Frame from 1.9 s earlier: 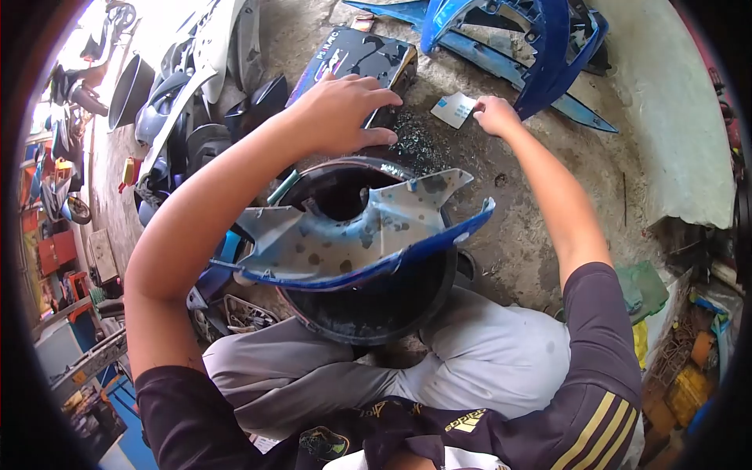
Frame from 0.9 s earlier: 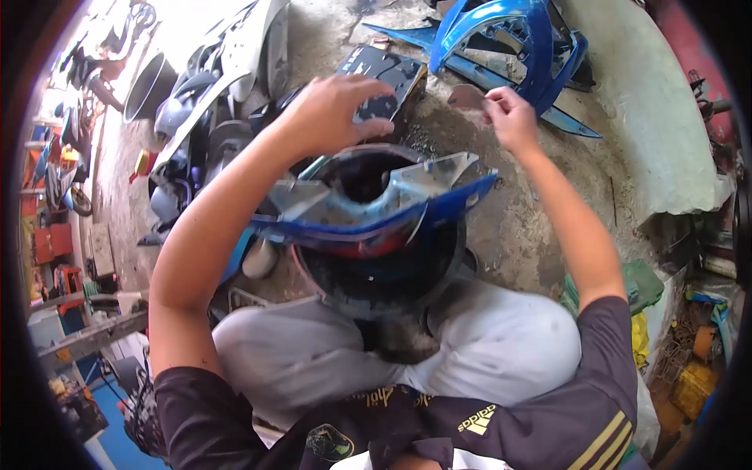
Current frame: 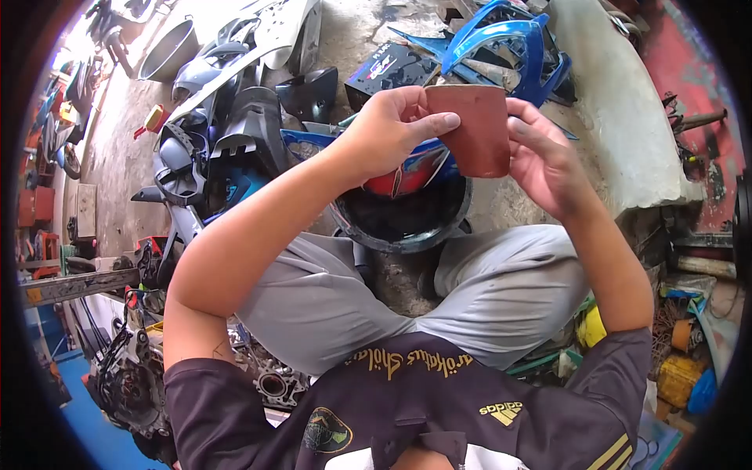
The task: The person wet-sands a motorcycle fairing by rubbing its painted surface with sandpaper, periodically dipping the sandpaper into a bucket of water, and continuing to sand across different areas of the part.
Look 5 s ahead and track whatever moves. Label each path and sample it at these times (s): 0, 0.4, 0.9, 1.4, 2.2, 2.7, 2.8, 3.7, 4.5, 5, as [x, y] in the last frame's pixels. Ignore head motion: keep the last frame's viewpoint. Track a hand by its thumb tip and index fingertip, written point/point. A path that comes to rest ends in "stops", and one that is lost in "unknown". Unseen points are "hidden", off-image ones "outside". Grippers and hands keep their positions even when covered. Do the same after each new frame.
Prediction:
sandpaper sheet: [472, 129] [504, 120] [435, 97] [425, 93] [409, 93] [412, 104] [424, 89] [404, 99] [412, 87] [420, 81]
blue and red motorcycle fairing: [397, 164] [399, 162] [396, 130] stops
left hand: [458, 117]/[447, 121] [383, 171]/[409, 141] [383, 82]/[385, 74] [380, 82]/[385, 76] [374, 81]/[366, 77] [365, 92]/[368, 76] stops
right hand: [513, 120]/[492, 107] [506, 120]/[496, 102] [449, 109]/[428, 89] [438, 100]/[420, 88] [426, 103]/[408, 90] [422, 113]/[404, 97] [433, 97]/[418, 80] [416, 109]/[397, 94] [428, 95]/[413, 82] [435, 92]/[422, 80]

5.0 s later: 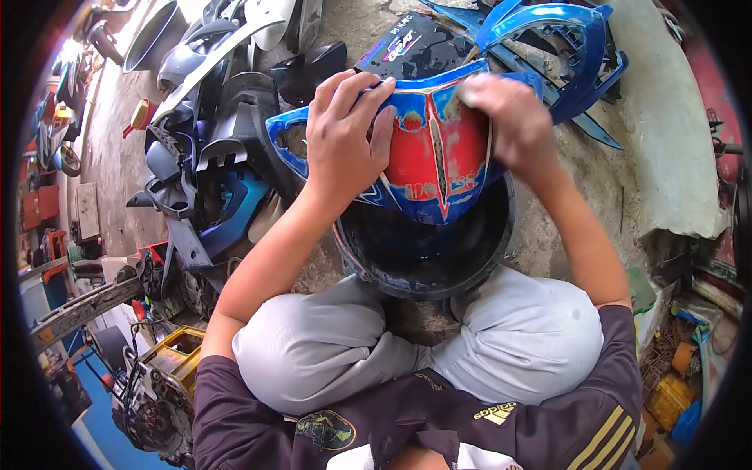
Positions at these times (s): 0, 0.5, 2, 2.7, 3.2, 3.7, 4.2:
sandpaper sheet: [468, 93] [473, 83] [482, 102] [465, 94] [463, 96] [455, 103] [457, 95]
right hand: [489, 110]/[472, 93] [489, 104]/[472, 80] [488, 116]/[473, 84] [482, 112]/[469, 91] [477, 113]/[467, 101] [478, 115]/[462, 103] [475, 119]/[461, 109]

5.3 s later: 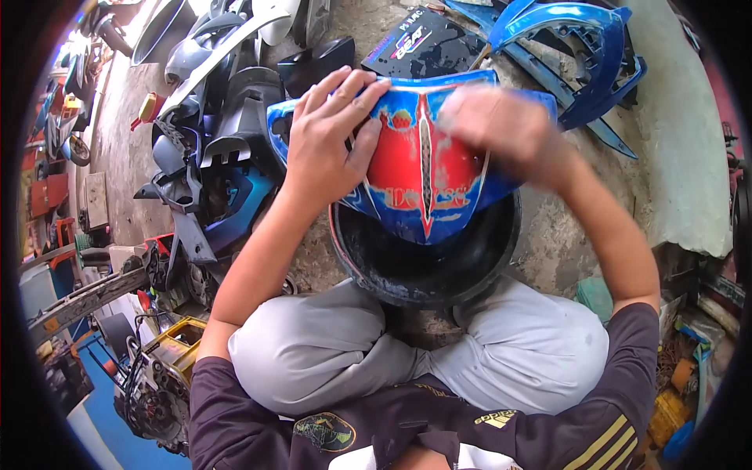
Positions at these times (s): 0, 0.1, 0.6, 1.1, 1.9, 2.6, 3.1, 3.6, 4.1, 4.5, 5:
sandpaper sheet: [449, 120] [452, 133] [446, 142] [432, 148] [447, 113] [429, 147] [439, 128] [440, 124] [457, 90] [420, 147] [425, 144]
right hand: [465, 151]/[450, 142] [463, 155]/[449, 145] [455, 171]/[436, 164] [458, 152]/[441, 142] [469, 122]/[451, 113] [453, 150]/[436, 145] [461, 139]/[443, 130] [463, 131]/[447, 122] [466, 122]/[449, 111] [442, 161]/[427, 151] [446, 155]/[436, 141]

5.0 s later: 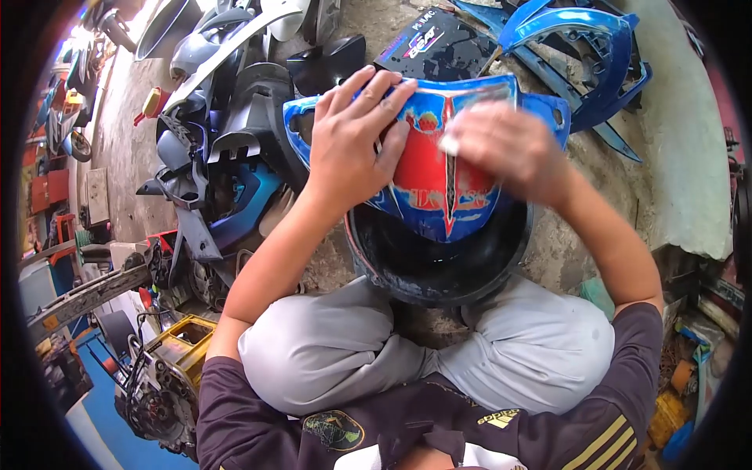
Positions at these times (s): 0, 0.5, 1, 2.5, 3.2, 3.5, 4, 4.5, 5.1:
sandpaper sheet: [450, 143] [448, 143] [462, 126] [467, 106] [442, 152] [473, 92] [478, 86] [477, 93] [440, 154]
right hand: [469, 155]/[461, 141] [472, 144]/[460, 134] [482, 134]/[471, 129] [485, 117]/[471, 104] [474, 142]/[460, 133] [490, 103]/[480, 90] [500, 98]/[486, 87] [494, 104]/[481, 93] [464, 163]/[451, 154]

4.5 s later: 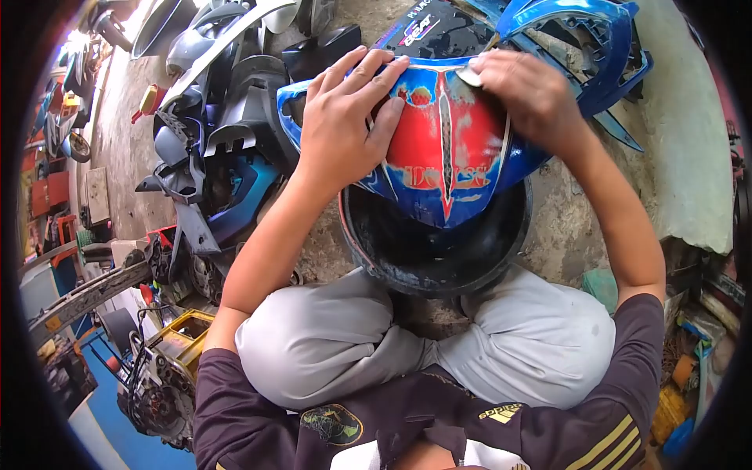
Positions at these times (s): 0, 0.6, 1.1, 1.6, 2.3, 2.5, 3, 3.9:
sandpaper sheet: [470, 76] [433, 139] [445, 130] [464, 113] [441, 121] [445, 115] [451, 109] [470, 73]
right hand: [488, 88]/[475, 76] [458, 148]/[443, 138] [468, 129]/[453, 122] [486, 113]/[469, 107] [475, 117]/[460, 108] [468, 120]/[454, 111] [472, 112]/[456, 110] [479, 89]/[463, 78]

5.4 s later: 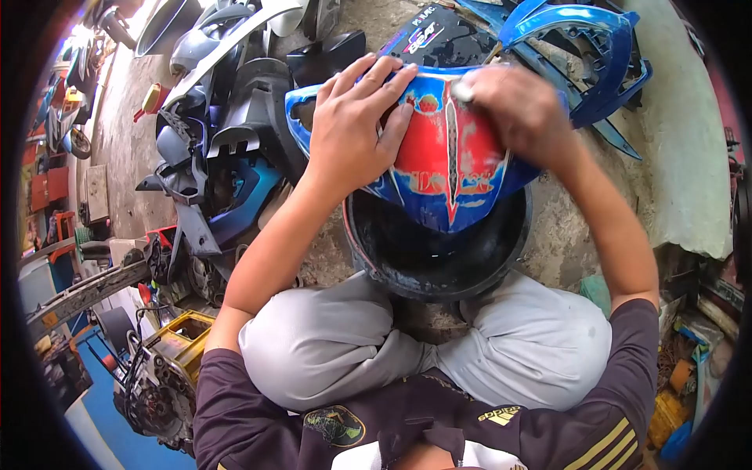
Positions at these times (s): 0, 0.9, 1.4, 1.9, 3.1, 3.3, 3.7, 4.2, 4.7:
sandpaper sheet: [463, 90] [439, 79] [473, 80] [500, 75] [449, 94] [493, 79] [452, 84] [453, 86] [471, 86]
right hand: [484, 100]/[474, 89] [470, 88]/[447, 75] [497, 94]/[481, 78] [513, 90]/[502, 71] [475, 103]/[456, 93] [499, 95]/[488, 79] [489, 95]/[476, 83] [477, 98]/[461, 87] [493, 104]/[479, 88]

